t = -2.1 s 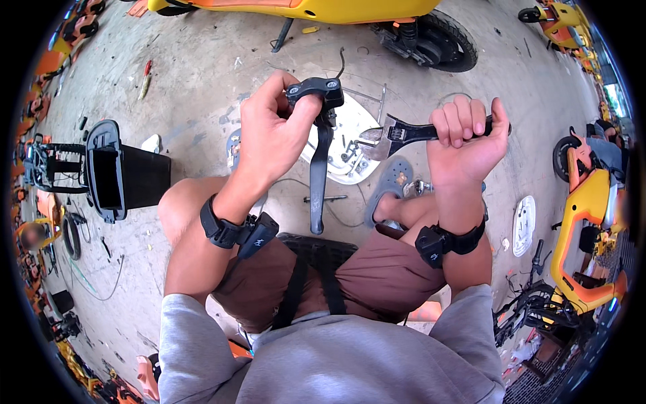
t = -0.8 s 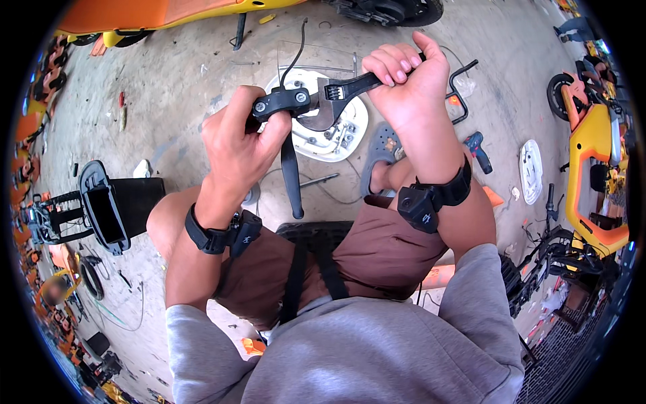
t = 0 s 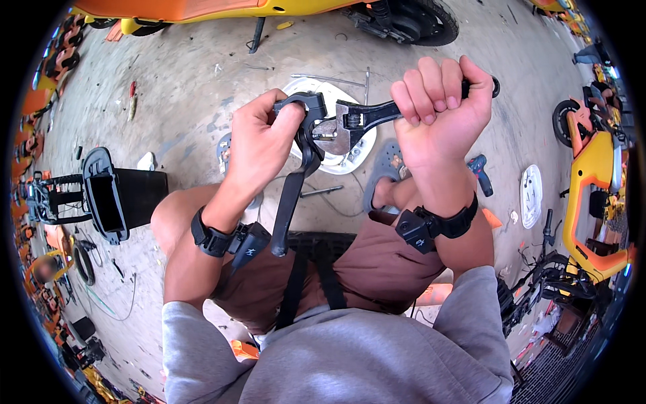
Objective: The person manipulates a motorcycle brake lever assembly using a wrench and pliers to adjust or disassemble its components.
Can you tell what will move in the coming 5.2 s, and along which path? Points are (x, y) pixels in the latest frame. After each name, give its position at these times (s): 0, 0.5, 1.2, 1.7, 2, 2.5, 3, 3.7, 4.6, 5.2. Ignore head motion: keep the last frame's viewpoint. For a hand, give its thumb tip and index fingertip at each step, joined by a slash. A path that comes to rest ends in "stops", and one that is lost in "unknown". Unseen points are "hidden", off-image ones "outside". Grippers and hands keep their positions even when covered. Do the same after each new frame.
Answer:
black brake lever assembly: (307, 146) (285, 136) (317, 135) (319, 133) (313, 136) (313, 136) (309, 135) (271, 127) (266, 128) (262, 123)
black adjustable wrench: (389, 111) (383, 123) (360, 126) (363, 127) (355, 130) (354, 133) (347, 130) (422, 84) (360, 93) (346, 97)
small dark pliers: hidden hidden (296, 116) hidden hidden hidden hidden hidden hidden (225, 117)
left hand: (295, 107)/(295, 121) (274, 95)/(270, 110) (288, 111)/(296, 99) (301, 121)/(303, 76) (307, 98)/(302, 99) (312, 108)/(304, 104) (300, 105)/(294, 107) (262, 92)/(256, 93) (256, 94)/(247, 96) (252, 100)/(235, 100)
right hand: (467, 58)/(457, 104) (397, 67)/(358, 85) (342, 87)/(329, 92) (348, 87)/(336, 90) (334, 94)/(329, 99) (331, 98)/(325, 103) (320, 99)/(316, 107) (499, 50)/(444, 54) (423, 55)/(398, 69) (399, 68)/(385, 82)

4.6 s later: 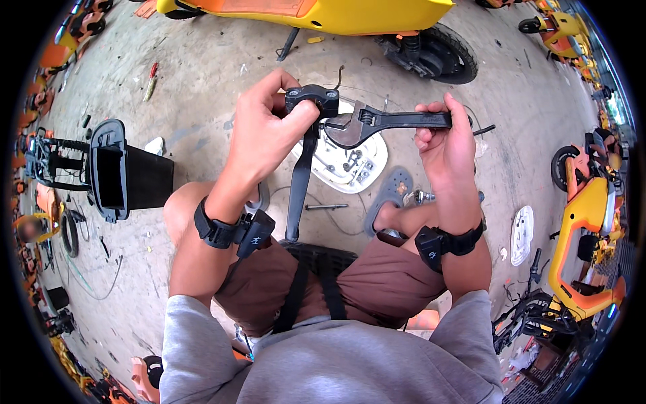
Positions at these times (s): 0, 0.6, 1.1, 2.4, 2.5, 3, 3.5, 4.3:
black brake lever assembly: (310, 136) (309, 131) (314, 135) (305, 150) (304, 150) (303, 147) (301, 140) (271, 134)
black adjustable wrench: (394, 120) (379, 122) (387, 124) (404, 136) (406, 140) (402, 155) (398, 147) (373, 149)
left hand: (308, 103)/(297, 102) (303, 108)/(288, 103) (300, 108)/(291, 101) (305, 110)/(303, 110) (307, 109)/(305, 109) (309, 106)/(304, 111) (298, 101)/(293, 106) (263, 84)/(268, 89)
right hand: (453, 97)/(430, 106) (429, 104)/(416, 114) (448, 99)/(426, 111) (448, 119)/(431, 122) (441, 137)/(431, 128) (418, 195)/(422, 151) (454, 151)/(417, 130) (410, 196)/(405, 150)

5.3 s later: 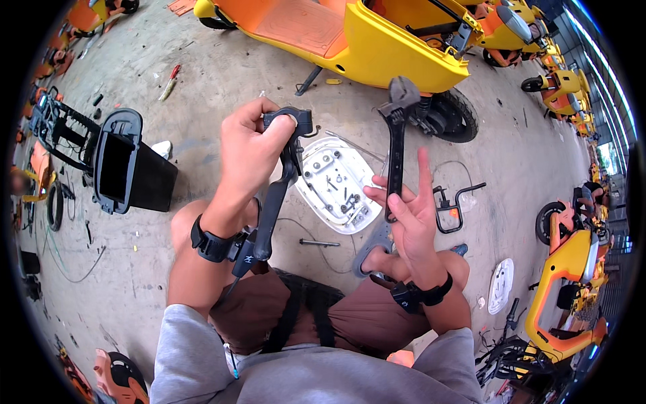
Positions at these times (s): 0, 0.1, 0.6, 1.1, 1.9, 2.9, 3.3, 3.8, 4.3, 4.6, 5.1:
black brake lever assembly: (289, 162) (291, 160) (313, 171) (320, 179) (310, 184) (319, 173) (316, 178) (315, 182) (314, 185) (315, 187) (303, 184)
black adjustable wrench: (397, 141) (406, 163) (354, 195) (347, 200) (349, 203) (361, 200) (370, 200) (371, 203) (373, 203) (371, 204) (356, 199)
left hand: (285, 120)/(284, 126) (288, 119)/(285, 126) (310, 127)/(309, 131) (312, 140)/(311, 140) (307, 138)/(313, 142) (316, 145)/(306, 139) (319, 150)/(310, 143) unknown
right hand: (396, 191)/(410, 154) (396, 193)/(390, 164) (349, 215)/(351, 212) (343, 218)/(343, 213) (343, 219)/(348, 198) (360, 214)/(358, 195) (368, 211)/(368, 188) (368, 216)/(368, 191) (369, 214)/(370, 189) (368, 215)/(370, 192) (361, 216)/(358, 194)

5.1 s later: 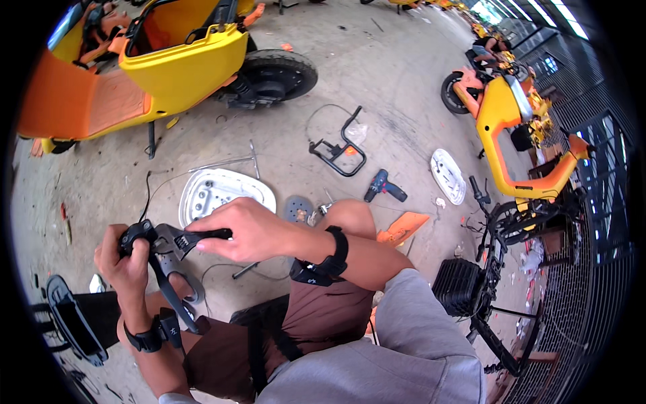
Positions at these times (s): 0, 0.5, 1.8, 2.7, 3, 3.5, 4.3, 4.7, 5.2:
black brake lever assembly: (149, 258) (149, 245) (169, 254) (152, 247) (162, 238) (195, 249) (190, 239) (186, 241) (167, 239)
black adjustable wrench: (194, 237) (194, 233) (201, 224) (203, 210) (208, 210) (220, 227) (216, 223) (210, 226) (217, 223)
left hand: (134, 237)/(127, 235) (129, 220)/(129, 228) (154, 219)/(157, 226) (142, 210)/(145, 214) (142, 220)/(140, 224) (184, 230)/(174, 230) (174, 214)/(171, 217) (168, 212)/(168, 217) (149, 209)/(149, 216)
right hand: (207, 249)/(195, 231) (203, 247)/(195, 224) (214, 215)/(211, 218) (216, 208)/(212, 198) (205, 229)/(199, 206) (204, 246)/(207, 228) (213, 236)/(212, 222) (214, 240)/(208, 222) (207, 249)/(202, 216)

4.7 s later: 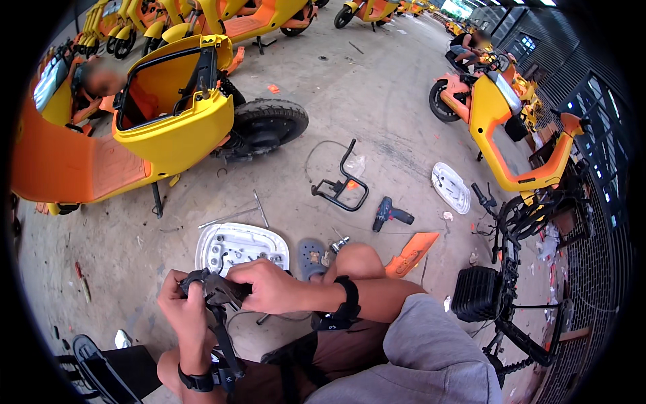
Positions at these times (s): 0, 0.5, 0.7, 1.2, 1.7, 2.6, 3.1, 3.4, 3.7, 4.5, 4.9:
black brake lever assembly: (212, 305) (194, 306) (199, 304) (198, 298) (206, 303) (200, 307) (196, 308) (195, 302) (199, 304) (211, 301) (211, 301)
black adjustable wrench: (232, 290) (238, 287) (238, 287) (239, 278) (244, 284) (238, 292) (228, 288) (224, 301) (230, 287) (236, 287) (237, 288)
left hand: (191, 281)/(192, 285) (173, 281)/(173, 287) (176, 284)/(176, 289) (177, 281)/(176, 283) (191, 282)/(184, 284) (183, 285)/(178, 290) (176, 282)/(177, 288) (177, 280)/(177, 286) (179, 281)/(179, 286) (191, 280)/(193, 283) (194, 280)/(193, 283)
right hand: (238, 302)/(230, 287) (234, 311)/(223, 281) (232, 310)/(221, 278) (236, 300)/(229, 266) (237, 305)/(227, 271) (234, 313)/(223, 280) (233, 302)/(223, 281) (235, 303)/(216, 291) (226, 295)/(212, 276) (218, 297)/(215, 288) (221, 296)/(219, 287)

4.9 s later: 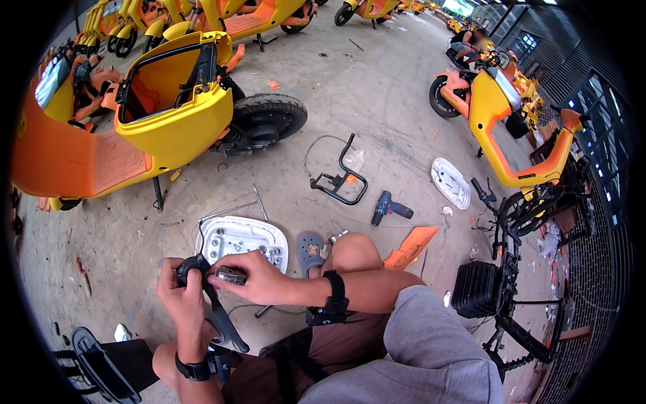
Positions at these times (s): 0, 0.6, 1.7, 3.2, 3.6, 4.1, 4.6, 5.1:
black brake lever assembly: (207, 288) (215, 281) (230, 266) (213, 283) stops
black adjustable wrench: (232, 276) (248, 269) (265, 243) (244, 272) (244, 274) (240, 279) (237, 285) (244, 275)
small dark pliers: hidden (183, 270) (197, 284) hidden hidden hidden hidden hidden
left hand: (190, 267)/(189, 271) (201, 266)/(197, 258) (212, 274)/(206, 266) (213, 275)/(201, 268) (198, 286)/(188, 270) (193, 275)/(189, 269) (185, 279)/(181, 273) (190, 275)/(184, 270)
right hand: (216, 283)/(215, 274) (222, 276)/(221, 265) (236, 247)/(233, 244) (223, 276)/(220, 265) (222, 280)/(220, 271) (224, 283)/(218, 273) (218, 287)/(215, 278) (218, 281)/(216, 273)

